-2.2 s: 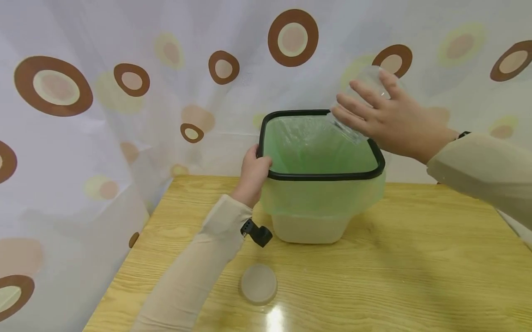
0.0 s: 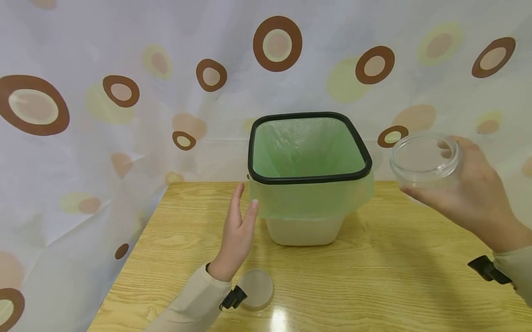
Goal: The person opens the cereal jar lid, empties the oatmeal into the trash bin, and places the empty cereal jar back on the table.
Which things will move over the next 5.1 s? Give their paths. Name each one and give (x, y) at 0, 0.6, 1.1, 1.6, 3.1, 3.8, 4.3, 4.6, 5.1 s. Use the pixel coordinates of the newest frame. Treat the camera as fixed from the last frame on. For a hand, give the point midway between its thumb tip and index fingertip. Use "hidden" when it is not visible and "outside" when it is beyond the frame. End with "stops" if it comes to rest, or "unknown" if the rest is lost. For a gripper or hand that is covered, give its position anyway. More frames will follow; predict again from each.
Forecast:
clear cereal jar: (426, 166) (426, 185) (424, 200) (418, 215) (394, 241) (388, 252) (383, 258) (380, 263) (373, 270)
right hand: (424, 166) (421, 182) (417, 198) (408, 213) (390, 238) (385, 248) (381, 252) (378, 258) (372, 264)

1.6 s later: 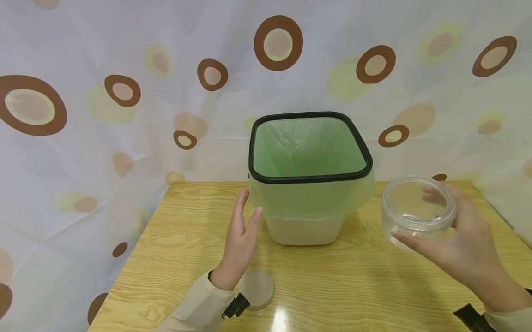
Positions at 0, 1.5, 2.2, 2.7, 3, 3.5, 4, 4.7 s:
clear cereal jar: (418, 213) (394, 240) (388, 250) (383, 257) (380, 262) (374, 269) (364, 278) (350, 289)
right hand: (408, 211) (390, 236) (385, 246) (381, 251) (378, 256) (372, 263) (364, 271) (354, 282)

